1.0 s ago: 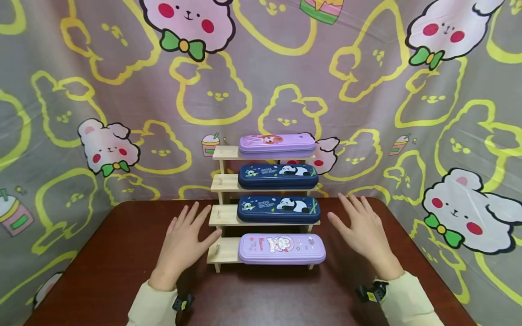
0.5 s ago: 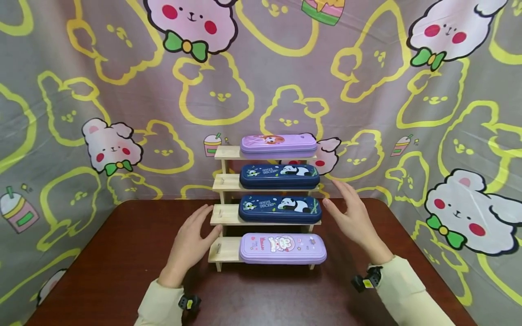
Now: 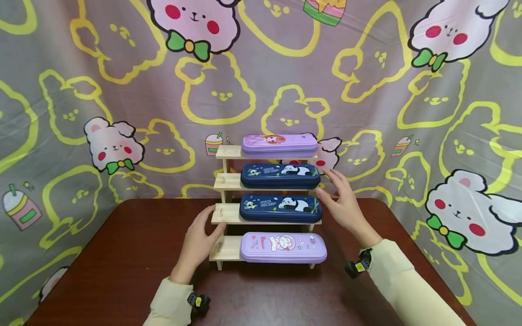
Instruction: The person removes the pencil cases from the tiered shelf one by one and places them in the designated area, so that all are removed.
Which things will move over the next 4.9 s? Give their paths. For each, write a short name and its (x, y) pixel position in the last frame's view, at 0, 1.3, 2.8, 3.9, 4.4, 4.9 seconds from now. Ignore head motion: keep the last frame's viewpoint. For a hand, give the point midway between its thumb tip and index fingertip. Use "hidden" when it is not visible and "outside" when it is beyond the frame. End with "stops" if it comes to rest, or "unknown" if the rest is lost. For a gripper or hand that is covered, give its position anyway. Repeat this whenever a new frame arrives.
purple pencil case with cartoon girl: (280, 143) (279, 143) (304, 149) (355, 161) (372, 172) (370, 191)
right hand: (320, 180) (304, 144) (330, 151) (384, 168) (401, 180) (397, 199)

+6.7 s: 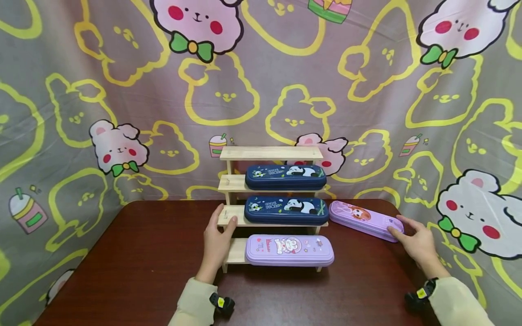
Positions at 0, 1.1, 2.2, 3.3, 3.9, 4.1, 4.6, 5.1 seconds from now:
navy panda pencil case: (285, 177) (285, 177) (285, 177) (293, 180) (310, 185) (318, 186) (337, 189) (358, 196)
right hand: (394, 221) (355, 199) (316, 176) (320, 180) (338, 186) (345, 188) (366, 195) (390, 204)

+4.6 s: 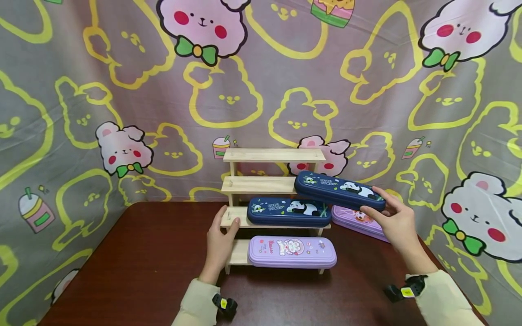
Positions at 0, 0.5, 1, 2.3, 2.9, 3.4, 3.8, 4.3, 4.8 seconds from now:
navy panda pencil case: (339, 191) (361, 198) (378, 209) (372, 240) stops
right hand: (368, 196) (393, 206) (411, 219) (398, 246) (397, 250) (388, 241) (371, 235) (345, 220) (321, 213)

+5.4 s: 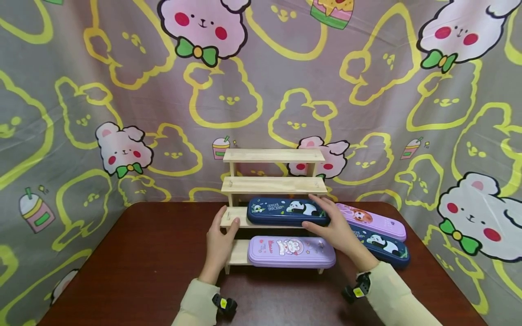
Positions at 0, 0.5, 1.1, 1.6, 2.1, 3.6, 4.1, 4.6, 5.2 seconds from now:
navy panda pencil case: (289, 211) (290, 211) (302, 216) (316, 220) (335, 224) (384, 245) (384, 256) (378, 266) (376, 267)
right hand: (306, 209) (306, 213) (320, 218) (335, 222) (355, 225) (409, 249) (408, 262) (399, 271) (399, 271)

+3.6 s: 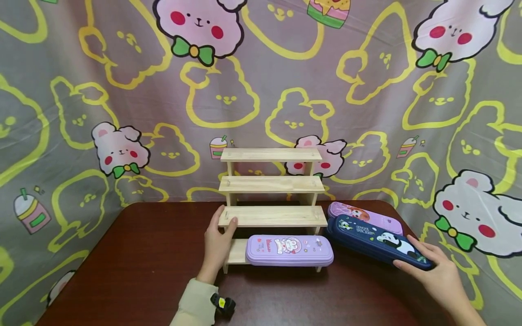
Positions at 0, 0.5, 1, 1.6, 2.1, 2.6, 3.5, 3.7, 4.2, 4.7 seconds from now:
navy panda pencil case: (381, 243) (381, 254) (375, 264) stops
right hand: (406, 247) (405, 260) (396, 268) (396, 268) (384, 254) (354, 247) (303, 246) (295, 249) (289, 254) (295, 254)

